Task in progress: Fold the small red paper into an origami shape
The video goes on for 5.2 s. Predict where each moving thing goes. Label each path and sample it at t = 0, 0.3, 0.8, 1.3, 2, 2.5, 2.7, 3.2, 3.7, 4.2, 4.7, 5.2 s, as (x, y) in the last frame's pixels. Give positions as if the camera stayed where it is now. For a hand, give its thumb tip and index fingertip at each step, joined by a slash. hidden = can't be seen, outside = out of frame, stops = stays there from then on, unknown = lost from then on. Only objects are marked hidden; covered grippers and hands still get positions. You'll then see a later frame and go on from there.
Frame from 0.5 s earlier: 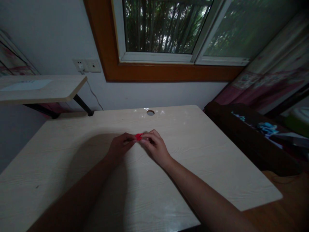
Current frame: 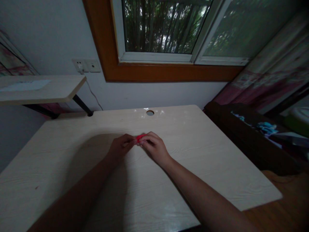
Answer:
left hand: (135, 142)/(135, 142) (136, 142)/(134, 137) (138, 145)/(136, 141) (134, 142)/(135, 140) (135, 143)/(136, 143) (137, 143)/(137, 143) (137, 142)/(136, 142) (137, 142)/(134, 137) (138, 143)/(136, 136) (138, 143)/(135, 135) (139, 144)/(135, 138) (139, 143)/(135, 138)

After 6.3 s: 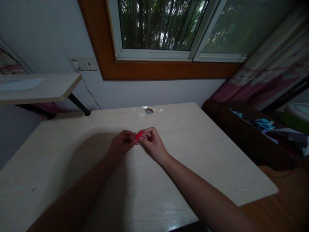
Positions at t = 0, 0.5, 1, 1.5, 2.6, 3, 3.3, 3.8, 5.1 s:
right hand: (140, 139)/(145, 134) (140, 137)/(147, 133) (141, 137)/(146, 133) (141, 137)/(147, 133) (142, 138)/(146, 132) (142, 138)/(145, 131) (143, 138)/(147, 131) (144, 135)/(146, 130) (145, 133)/(148, 130)

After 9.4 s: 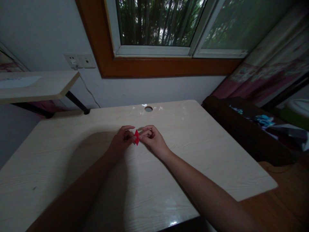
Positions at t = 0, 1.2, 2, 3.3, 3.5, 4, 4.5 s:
left hand: (136, 138)/(134, 129) (135, 138)/(137, 134) (138, 140)/(139, 139) (136, 139)/(136, 139) (135, 140)/(136, 139) (134, 139)/(132, 135) (136, 141)/(135, 138)
right hand: (140, 137)/(144, 131) (141, 140)/(144, 131) (143, 137)/(144, 133) (141, 137)/(139, 139) stops

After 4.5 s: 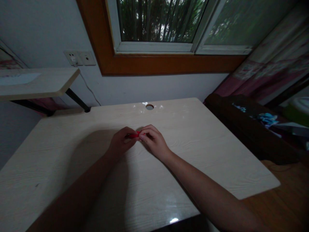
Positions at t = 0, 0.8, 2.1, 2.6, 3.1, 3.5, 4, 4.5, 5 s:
left hand: (138, 139)/(136, 136) (137, 138)/(136, 136) (136, 136)/(133, 134) (139, 138)/(136, 132) (141, 139)/(139, 139) (140, 139)/(139, 141) stops
right hand: (141, 135)/(140, 137) (141, 134)/(143, 134) (143, 133)/(144, 130) stops

